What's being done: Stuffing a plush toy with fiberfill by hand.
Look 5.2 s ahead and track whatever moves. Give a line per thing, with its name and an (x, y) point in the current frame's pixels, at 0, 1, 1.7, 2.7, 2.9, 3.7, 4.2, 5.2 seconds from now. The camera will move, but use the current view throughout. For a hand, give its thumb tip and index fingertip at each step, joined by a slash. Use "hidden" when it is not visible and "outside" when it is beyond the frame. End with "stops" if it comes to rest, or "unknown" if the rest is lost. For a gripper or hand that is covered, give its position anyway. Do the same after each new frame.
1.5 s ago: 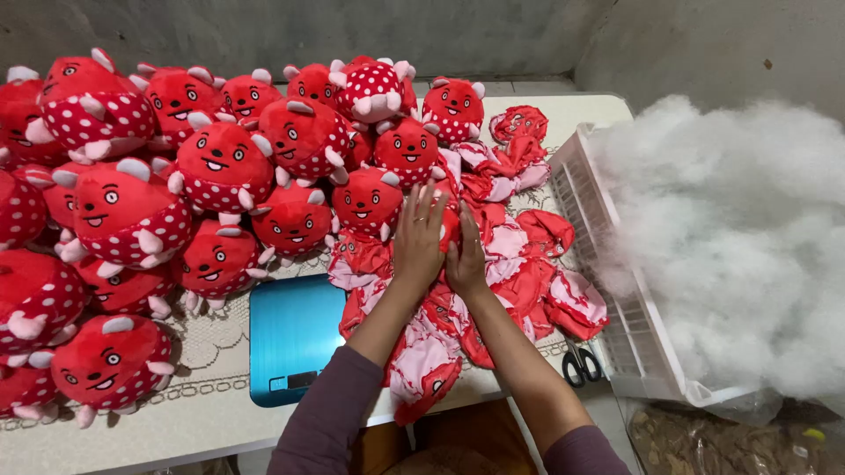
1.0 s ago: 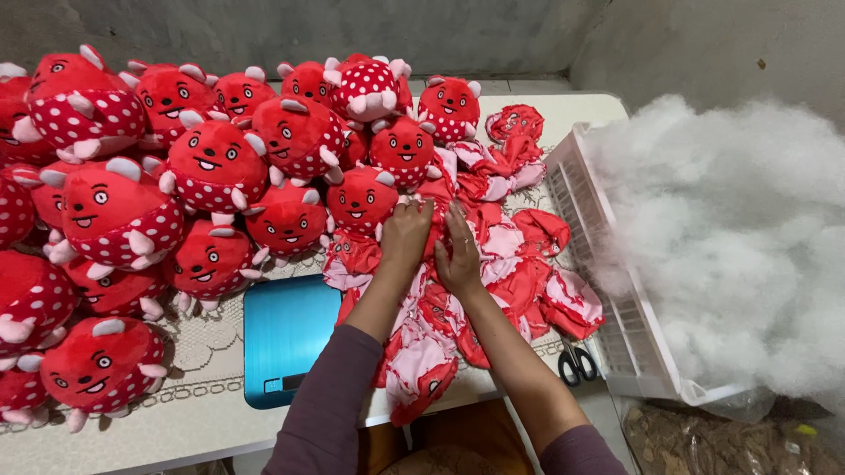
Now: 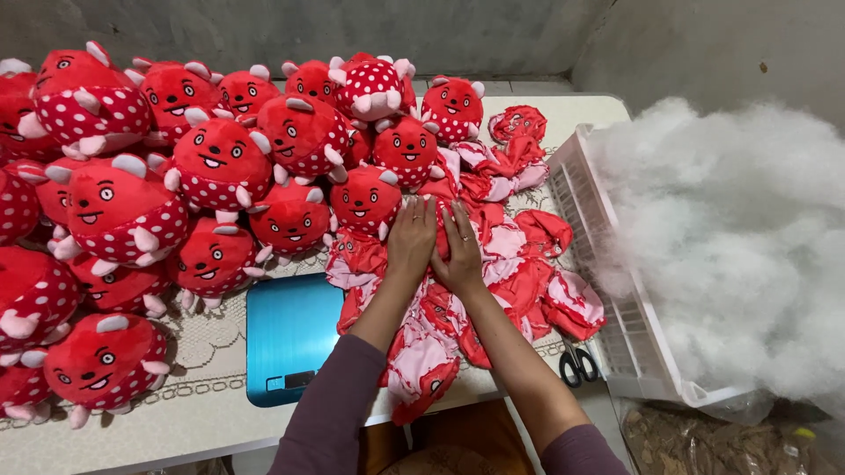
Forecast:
red polka-dot plush toy: (436, 224) (428, 228) (437, 221) (428, 217) (428, 215) (423, 218) (425, 220) (431, 243)
left hand: (427, 215)/(434, 198) (429, 243)/(431, 217) (425, 259)/(437, 218) (421, 247)/(418, 213) (415, 243)/(423, 216) (421, 250)/(419, 242) (426, 242)/(433, 226) (430, 240)/(438, 221)
right hand: (432, 242)/(441, 208) (441, 254)/(433, 201) (457, 245)/(454, 189) (453, 239)/(436, 216) (437, 239)/(429, 229) (428, 248)/(427, 227) (440, 240)/(437, 234) (431, 238)/(431, 231)

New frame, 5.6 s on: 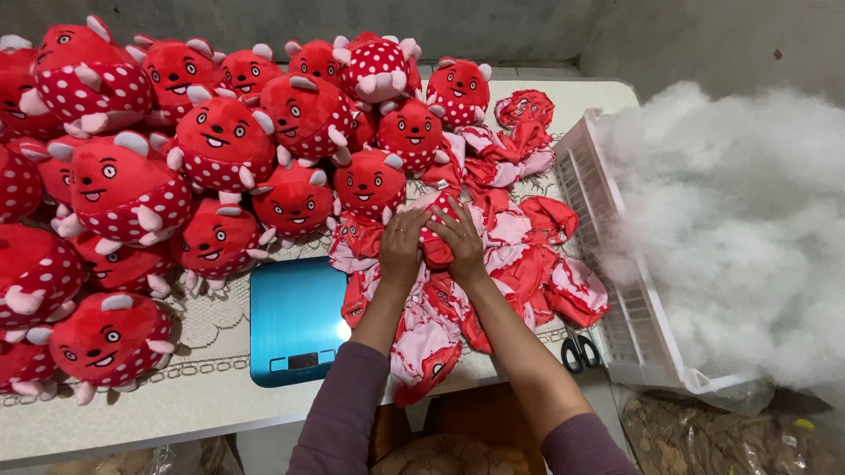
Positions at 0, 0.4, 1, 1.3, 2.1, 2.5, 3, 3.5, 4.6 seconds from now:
red polka-dot plush toy: (436, 230) (435, 230) (441, 233) (444, 230) (438, 221) (441, 221) (437, 218) (427, 213) (440, 209)
right hand: (424, 233)/(425, 220) (419, 246)/(427, 225) (439, 231)/(448, 218) (448, 231)/(456, 220) (442, 223)/(447, 223) (444, 230)/(440, 231) (439, 256)/(429, 216) (424, 246)/(422, 217) (442, 216)/(446, 208)

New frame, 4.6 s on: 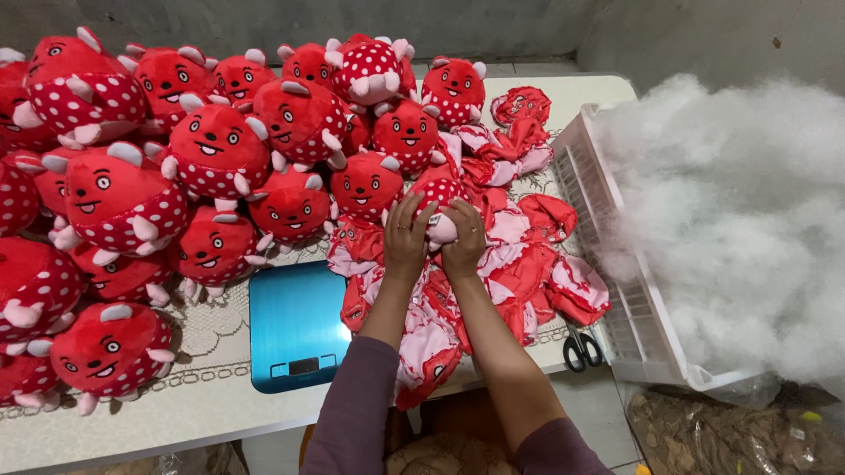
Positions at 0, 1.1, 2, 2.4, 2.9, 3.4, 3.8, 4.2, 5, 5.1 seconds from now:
left hand: (431, 220)/(436, 201) (437, 220)/(435, 205) (429, 220)/(431, 215) (435, 226)/(439, 209) (444, 230)/(434, 204) (417, 221)/(427, 205) (415, 219)/(427, 207) (427, 224)/(436, 208) stops
right hand: (440, 216)/(443, 209) (430, 225)/(439, 210) (441, 219)/(448, 207) (447, 219)/(441, 212) (453, 218)/(451, 206) (449, 218)/(448, 210) (440, 244)/(459, 210) (433, 243)/(455, 215) (461, 227)/(454, 218) (450, 220)/(460, 205)

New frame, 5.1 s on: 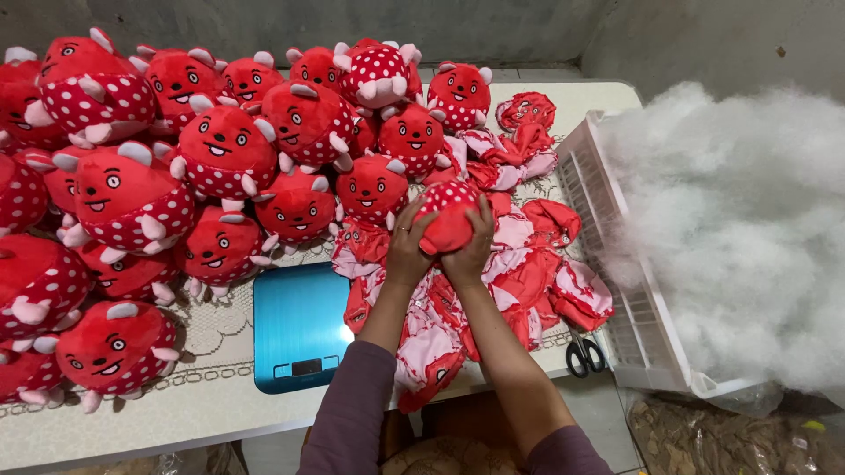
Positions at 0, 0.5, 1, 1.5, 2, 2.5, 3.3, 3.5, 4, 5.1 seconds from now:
left hand: (433, 231)/(438, 211) (435, 227)/(441, 205) (426, 228)/(433, 210) (433, 228)/(440, 207) (431, 242)/(438, 200) (432, 230)/(440, 199) (486, 212)/(493, 185) (551, 217)/(561, 188) (619, 274)/(648, 208) (646, 254)/(666, 224)
right hand: (454, 224)/(464, 210) (446, 220)/(457, 203) (443, 224)/(440, 215) (441, 226)/(442, 208) (459, 234)/(455, 210) (448, 223)/(445, 201) (512, 212)/(510, 196) (586, 209)/(589, 195) (633, 227)/(709, 207) (658, 247)/(654, 236)

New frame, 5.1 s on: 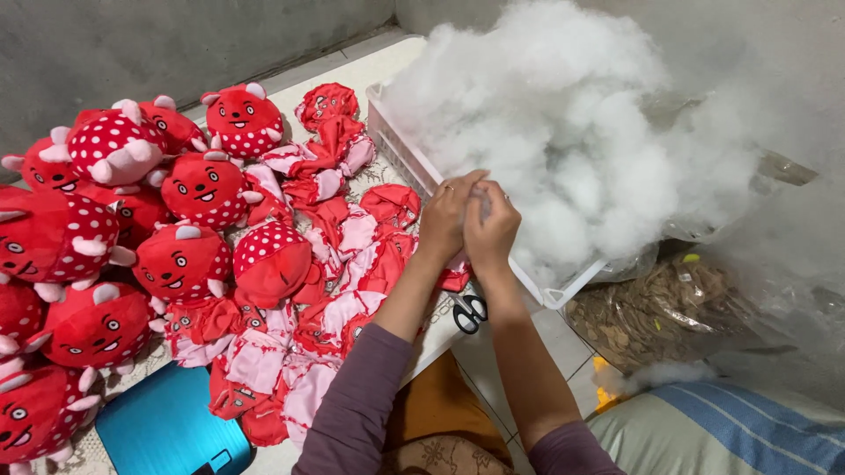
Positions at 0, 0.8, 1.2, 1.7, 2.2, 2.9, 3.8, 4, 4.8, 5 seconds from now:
clump of white fiberfill: (491, 191) (473, 210) (466, 204) (473, 197) (474, 194) (479, 185) (406, 191) (388, 193) (382, 210) (379, 209)
left hand: (480, 204)/(480, 172) (476, 213)/(481, 163) (453, 207)/(454, 200) (465, 250)/(453, 149) (446, 243)/(475, 157) (451, 189)/(460, 177) (381, 203)/(390, 188) (365, 204)/(368, 180) (372, 242)/(380, 219) (372, 233)/(380, 221)
right hand: (479, 197)/(470, 189) (484, 190)/(471, 188) (442, 217)/(494, 154) (486, 210)/(488, 211) (479, 210)/(477, 215) (477, 229)/(503, 149) (412, 217)/(397, 192) (392, 244)/(385, 206) (415, 217)/(409, 181) (404, 230)/(397, 207)

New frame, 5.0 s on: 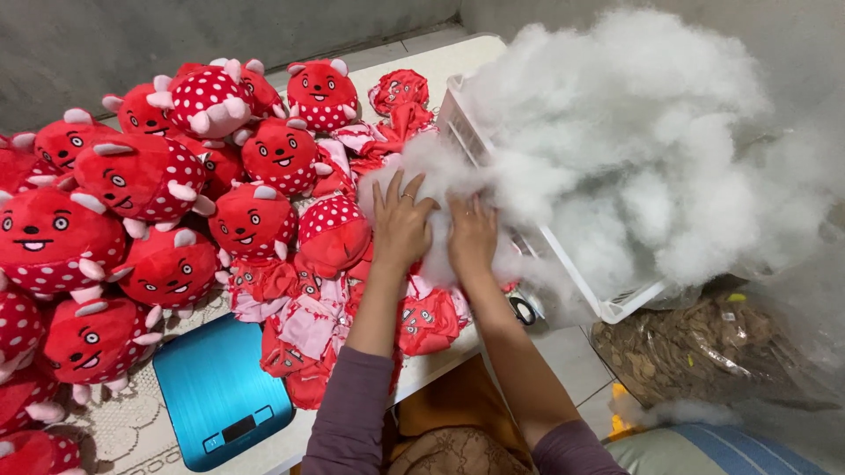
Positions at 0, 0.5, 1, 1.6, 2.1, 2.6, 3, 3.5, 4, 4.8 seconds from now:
clump of white fiberfill: (433, 198) (421, 205) (418, 197) (418, 188) (416, 180) (424, 176) (430, 178) (433, 181) (440, 180) (429, 187)
left hand: (425, 220)/(434, 210) (437, 215)/(430, 193) (416, 212)/(418, 201) (424, 219)/(425, 184) (418, 222)/(420, 192) (414, 207)/(411, 185) (417, 220)/(420, 202) (397, 204)/(403, 187) (407, 208)/(412, 180) (370, 201)/(374, 188)
right hand: (453, 222)/(450, 198) (430, 263)/(440, 225) (467, 223)/(459, 210) (407, 239)/(391, 193) (443, 205)/(436, 182) (402, 201)/(389, 181) (422, 223)/(409, 177) (413, 227)/(396, 172) (415, 201)/(412, 183) (400, 214)/(396, 178)

